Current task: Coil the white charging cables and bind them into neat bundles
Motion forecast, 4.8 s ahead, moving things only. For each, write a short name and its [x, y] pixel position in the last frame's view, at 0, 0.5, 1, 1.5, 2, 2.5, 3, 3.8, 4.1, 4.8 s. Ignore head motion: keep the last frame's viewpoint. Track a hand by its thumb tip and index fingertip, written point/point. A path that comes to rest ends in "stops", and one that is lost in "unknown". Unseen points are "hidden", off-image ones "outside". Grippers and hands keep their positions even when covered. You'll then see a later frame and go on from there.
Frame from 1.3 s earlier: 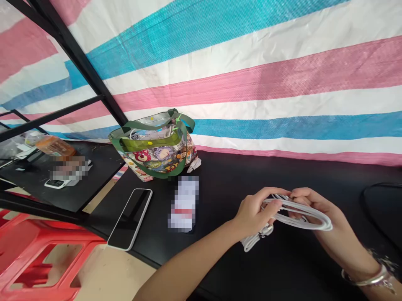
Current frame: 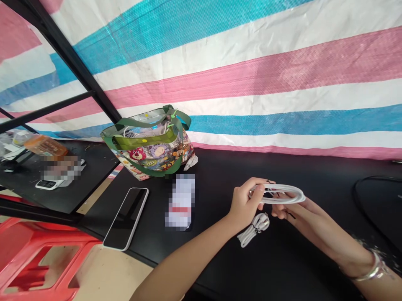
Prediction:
white charging cable: [280, 194] [279, 194] [274, 190] [268, 186] [271, 192] [272, 194] [274, 195] [274, 194] [273, 194] [281, 195]
black twist tie: [291, 215] [289, 216] [283, 213] [280, 203] [279, 194] hidden hidden hidden hidden hidden
left hand: [265, 183]/[274, 186] [261, 185]/[272, 185] [257, 183]/[266, 182] [253, 180]/[262, 180] [267, 188]/[266, 190] [268, 194]/[269, 194] [268, 194]/[277, 189] [266, 194]/[272, 191] [269, 195]/[277, 190] [270, 194]/[277, 194]
right hand: [279, 196]/[272, 199] [274, 197]/[276, 210] [276, 196]/[279, 205] [272, 200]/[281, 206] [289, 194]/[275, 190] [288, 193]/[284, 203] [291, 190]/[285, 200] stops

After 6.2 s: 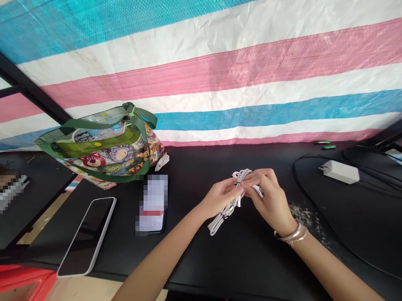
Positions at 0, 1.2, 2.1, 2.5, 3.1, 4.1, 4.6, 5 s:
white charging cable: [239, 184] [235, 188] [235, 188] [235, 188] [237, 181] [239, 184] [237, 183] [226, 180]
black twist tie: [239, 184] hidden [233, 190] hidden hidden hidden hidden hidden
left hand: [246, 186]/[248, 185] [241, 179]/[235, 189] [239, 174]/[240, 183] [238, 174]/[238, 185] [243, 180]/[240, 187] [251, 191]/[246, 194] [240, 175]/[237, 184] [222, 160]/[226, 174]
right hand: [244, 181]/[243, 191] [237, 187]/[236, 197] [237, 188]/[235, 198] [237, 189]/[236, 200] [243, 181]/[243, 188] [244, 174]/[248, 179] [248, 171]/[254, 170] [239, 178]/[239, 183]

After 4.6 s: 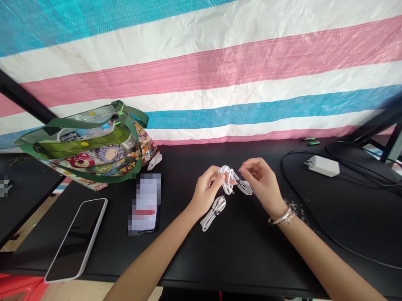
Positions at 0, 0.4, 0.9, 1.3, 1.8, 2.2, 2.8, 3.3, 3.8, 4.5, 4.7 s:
white charging cable: [226, 180] [216, 177] [214, 178] [224, 175] [221, 180] [222, 179] [221, 189] [213, 188] [216, 191] [213, 193] [213, 192]
left hand: [228, 171]/[227, 181] [212, 157]/[216, 171] [214, 161]/[215, 174] [229, 173]/[230, 181] [224, 176]/[221, 177] [218, 176]/[223, 173] [210, 175]/[217, 178] [200, 170]/[207, 175] [205, 173]/[212, 179] [202, 173]/[209, 180] [201, 170]/[208, 179]
right hand: [237, 168]/[243, 167] [229, 175]/[229, 179] [226, 178]/[221, 177] [225, 178]/[221, 184] [225, 178]/[216, 178] [227, 180]/[218, 168] [232, 179]/[223, 176] [234, 190]/[231, 192] [237, 173]/[237, 178] [202, 185]/[210, 187] [202, 192]/[211, 191]

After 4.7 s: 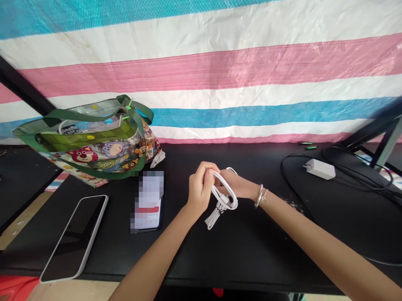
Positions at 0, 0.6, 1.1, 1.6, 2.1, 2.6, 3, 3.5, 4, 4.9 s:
black twist tie: hidden hidden hidden hidden hidden hidden hidden [230, 180] [227, 182] [222, 185]
left hand: [212, 168]/[217, 177] [219, 167]/[220, 177] [217, 162]/[218, 173] [217, 170]/[223, 178] [221, 174]/[226, 182] [222, 176]/[227, 183] [221, 176]/[227, 183] [220, 175]/[226, 181] [220, 174]/[225, 183] [217, 173]/[223, 179]
right hand: [208, 190]/[218, 189] [218, 199]/[220, 198] [211, 196]/[224, 193] [215, 193]/[224, 193] [225, 185]/[224, 187] [226, 182]/[228, 185] [228, 191]/[231, 188] [232, 182]/[233, 183] [217, 196]/[219, 201] [223, 184]/[227, 191]

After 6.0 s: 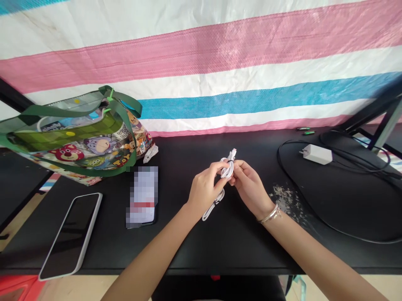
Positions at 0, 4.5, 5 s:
white charging cable: [228, 166] [224, 176] [220, 178]
right hand: [233, 162]/[231, 171] [232, 169]/[232, 180] [230, 170]/[230, 182]

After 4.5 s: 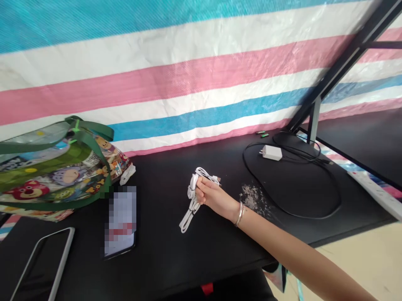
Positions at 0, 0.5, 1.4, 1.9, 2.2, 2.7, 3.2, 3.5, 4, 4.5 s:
white charging cable: [193, 187] [190, 189] [190, 195] [189, 196] [191, 191] [198, 202] [197, 207] [198, 209] [197, 207] [195, 192]
right hand: [196, 181]/[202, 189] [194, 182]/[200, 191] [189, 195]/[195, 205] [188, 198]/[195, 204] [190, 187]/[195, 195] [191, 190]/[189, 197] [186, 196]/[189, 199] [189, 198]/[190, 202] [186, 199]/[190, 202] [193, 185]/[196, 191]

